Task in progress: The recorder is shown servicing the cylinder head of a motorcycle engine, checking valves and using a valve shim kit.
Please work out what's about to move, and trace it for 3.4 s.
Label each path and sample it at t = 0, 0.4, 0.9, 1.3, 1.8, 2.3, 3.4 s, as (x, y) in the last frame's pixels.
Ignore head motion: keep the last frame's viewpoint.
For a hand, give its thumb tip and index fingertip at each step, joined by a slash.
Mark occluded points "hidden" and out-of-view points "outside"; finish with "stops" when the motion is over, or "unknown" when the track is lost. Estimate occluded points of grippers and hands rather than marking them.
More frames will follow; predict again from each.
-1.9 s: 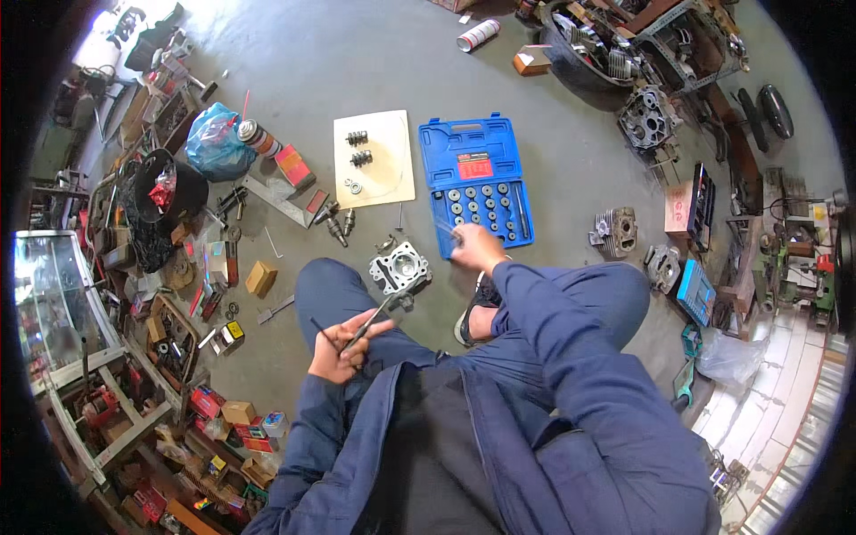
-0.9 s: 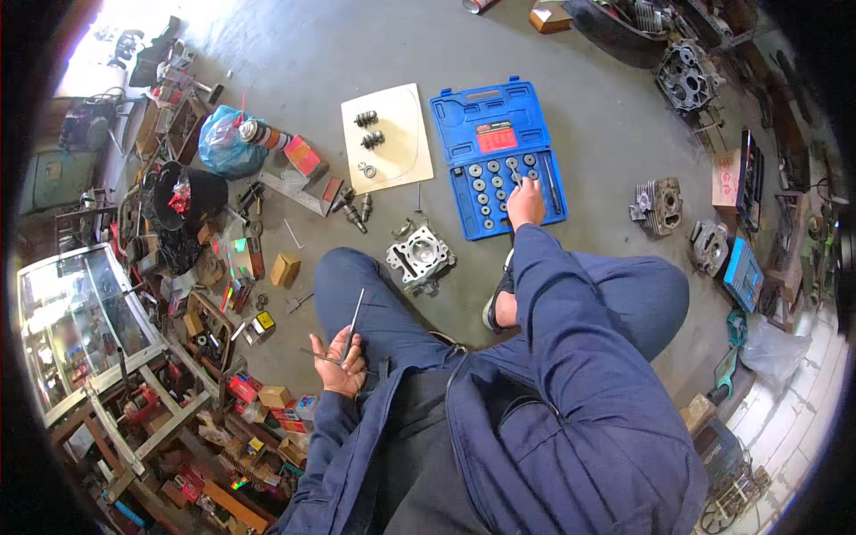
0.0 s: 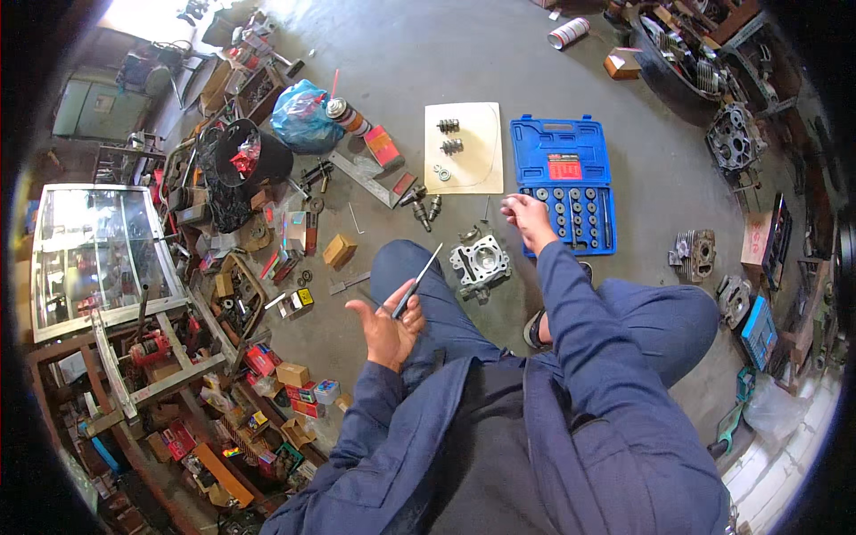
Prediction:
T-handle valve seat cutter holder with pilot stem: (408, 294) (428, 257) (433, 267) (465, 276) (485, 293) (402, 283) (525, 260)
round metal valve seat cutter head: (510, 214) (481, 211) (499, 216) (456, 236) (421, 252) (399, 262) (530, 248)
left hand: (353, 294)/(411, 281) (414, 253)/(433, 252) (406, 254)/(422, 266) (473, 291)/(461, 273) (487, 299)/(488, 270) (409, 306)/(414, 301) (521, 290)/(517, 251)
right hand: (511, 200)/(509, 199) (497, 205)/(478, 199) (507, 211)/(491, 209) (453, 291)/(460, 266) (480, 278)/(469, 277) (581, 225)/(585, 223) (521, 258)/(509, 247)

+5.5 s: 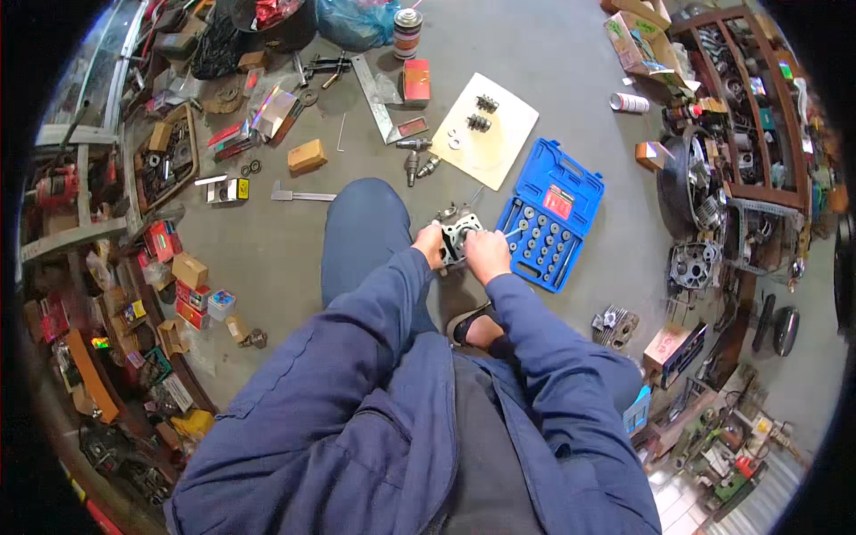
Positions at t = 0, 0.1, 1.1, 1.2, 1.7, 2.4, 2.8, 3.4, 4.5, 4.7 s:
T-handle valve seat cutter holder with pilot stem: (490, 237) (472, 232) (470, 241) (472, 240) (478, 236) (470, 240) (466, 242) hidden (467, 236) (465, 239)
left hand: (438, 219)/(457, 228) (438, 219)/(455, 228) (427, 222)/(437, 236) (436, 221)/(443, 235) (432, 228)/(440, 239) stops
right hand: (467, 242)/(473, 246) (468, 238)/(474, 244) (472, 238)/(478, 221) (475, 256)/(471, 231) (463, 252)/(467, 252) (461, 249)/(467, 249) (466, 235)/(463, 239) (465, 252)/(468, 248) (467, 242)/(471, 247) (463, 234)/(462, 239)

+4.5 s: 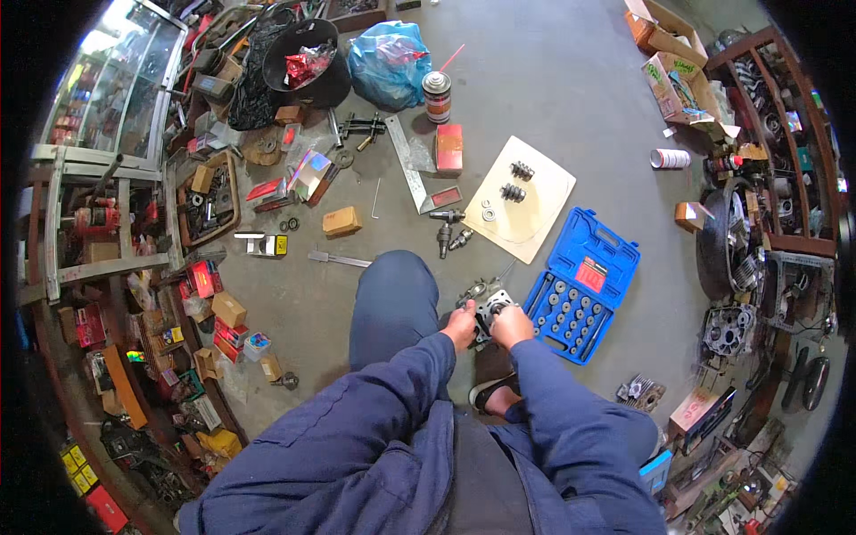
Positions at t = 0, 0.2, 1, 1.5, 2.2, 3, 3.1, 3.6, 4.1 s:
right hand: (497, 315)/(501, 320) (494, 306)/(492, 311) (504, 308)/(499, 312) (504, 322)/(505, 304) (508, 307)/(515, 305) (499, 306)/(492, 308) (502, 304)/(505, 304) (491, 317)/(497, 318) (509, 318)/(525, 298)

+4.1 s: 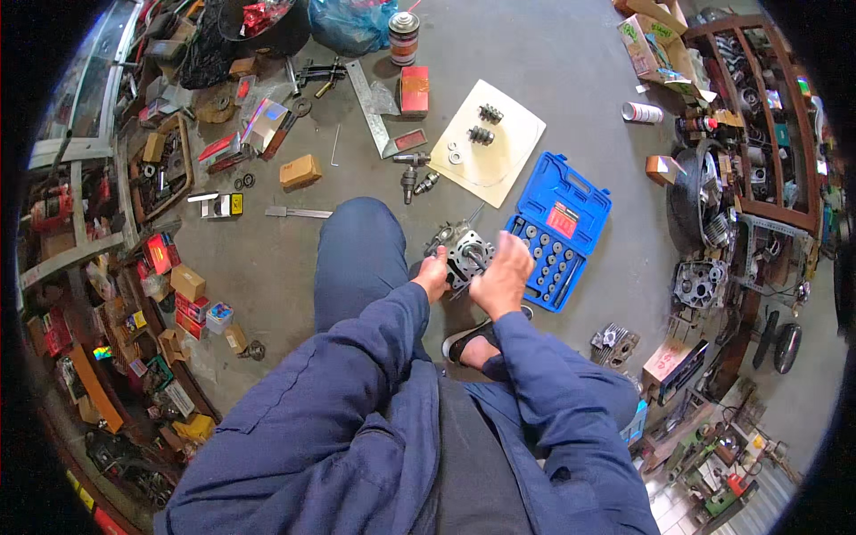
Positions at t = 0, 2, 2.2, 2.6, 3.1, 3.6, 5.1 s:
aluminium motorcycle cylinder head: (464, 257) (481, 259) (473, 253) (477, 248) (466, 232) (559, 270) (584, 325)
T-handle valve seat cutter holder with pilot stem: (479, 261) (495, 256) (493, 255) (594, 301) (644, 346) (644, 348) (661, 405)
round metal valve seat cutter head: hidden hidden hidden (591, 282) (650, 329) (652, 331) (665, 396)
left hand: (445, 245)/(449, 255) (460, 244)/(467, 262) (454, 243)/(459, 262) (454, 237)/(472, 245) (471, 236)/(457, 245) (533, 247)/(551, 242) (560, 303)/(589, 284)
right hand: (494, 265)/(511, 244) (489, 259)/(493, 263) (486, 248)/(486, 250) (602, 294)/(589, 290) (655, 341)/(648, 331) (653, 340)/(646, 332) (661, 414)/(658, 408)

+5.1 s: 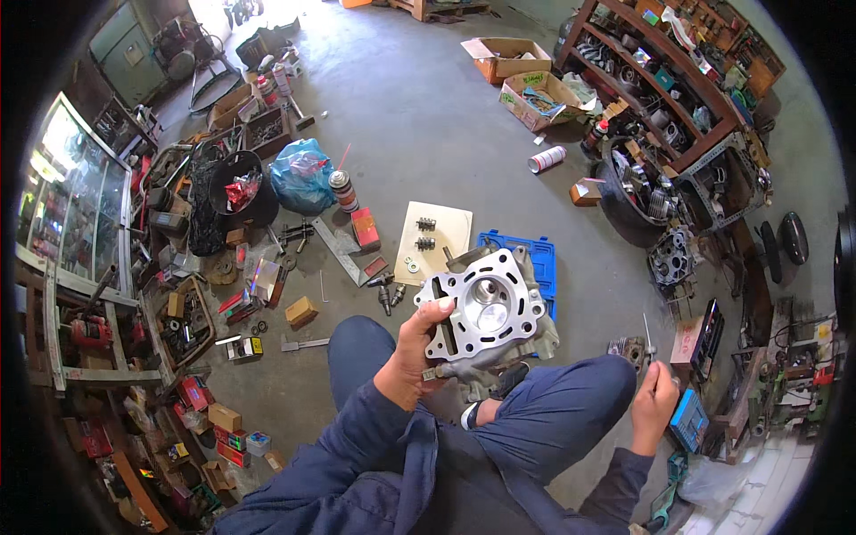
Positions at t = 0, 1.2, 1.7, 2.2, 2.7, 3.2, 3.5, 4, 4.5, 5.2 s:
aluminium motorcycle cylinder head: (486, 313) (435, 328) (445, 343) (507, 378) (512, 385) (513, 386) (506, 387) (491, 392) (469, 365) (447, 339)
T-handle valve seat cutter holder with pilot stem: (651, 360) (515, 341) (516, 324) (573, 329) (573, 333) (571, 335) (576, 333) (571, 338) (553, 342) (495, 365)
round metal valve seat cutter head: (650, 350) (510, 331) (513, 294) (566, 305) (566, 313) (564, 315) (570, 312) (565, 314) (541, 320) (487, 358)
left hand: (449, 301)/(480, 288) (390, 305)/(424, 293) (403, 324)/(427, 319) (473, 340)/(510, 353) (477, 340)/(521, 359) (475, 344)/(518, 360) (475, 349)/(513, 357) (464, 356)/(507, 352) (451, 353)/(459, 356) (444, 331)/(437, 345)
right hand: (655, 365)/(653, 365) (516, 355)/(522, 341) (531, 328)/(512, 299) (556, 352)/(555, 328) (570, 351)/(558, 338) (571, 350)/(556, 341) (565, 350)/(554, 338) (537, 368)/(544, 345) (553, 344)/(551, 328) (495, 365)/(496, 358)

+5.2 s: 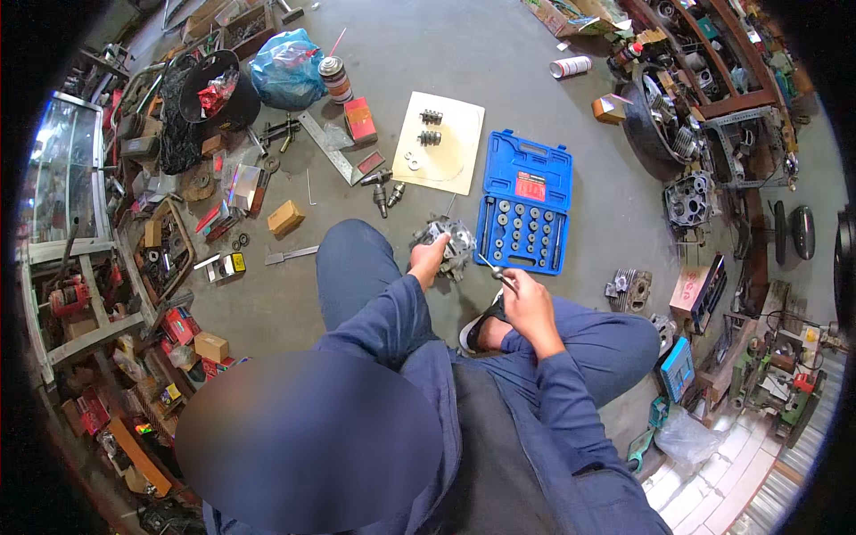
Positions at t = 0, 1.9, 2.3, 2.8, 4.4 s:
T-handle valve seat cutter holder with pilot stem: (507, 282) (452, 246) stops
left hand: (446, 236)/(436, 251) (427, 242)/(440, 248) stops
right hand: (507, 282)/(508, 274) (447, 257)/(454, 256) (467, 241)/(478, 232) (452, 258)/(455, 258) (454, 268)/(459, 264)

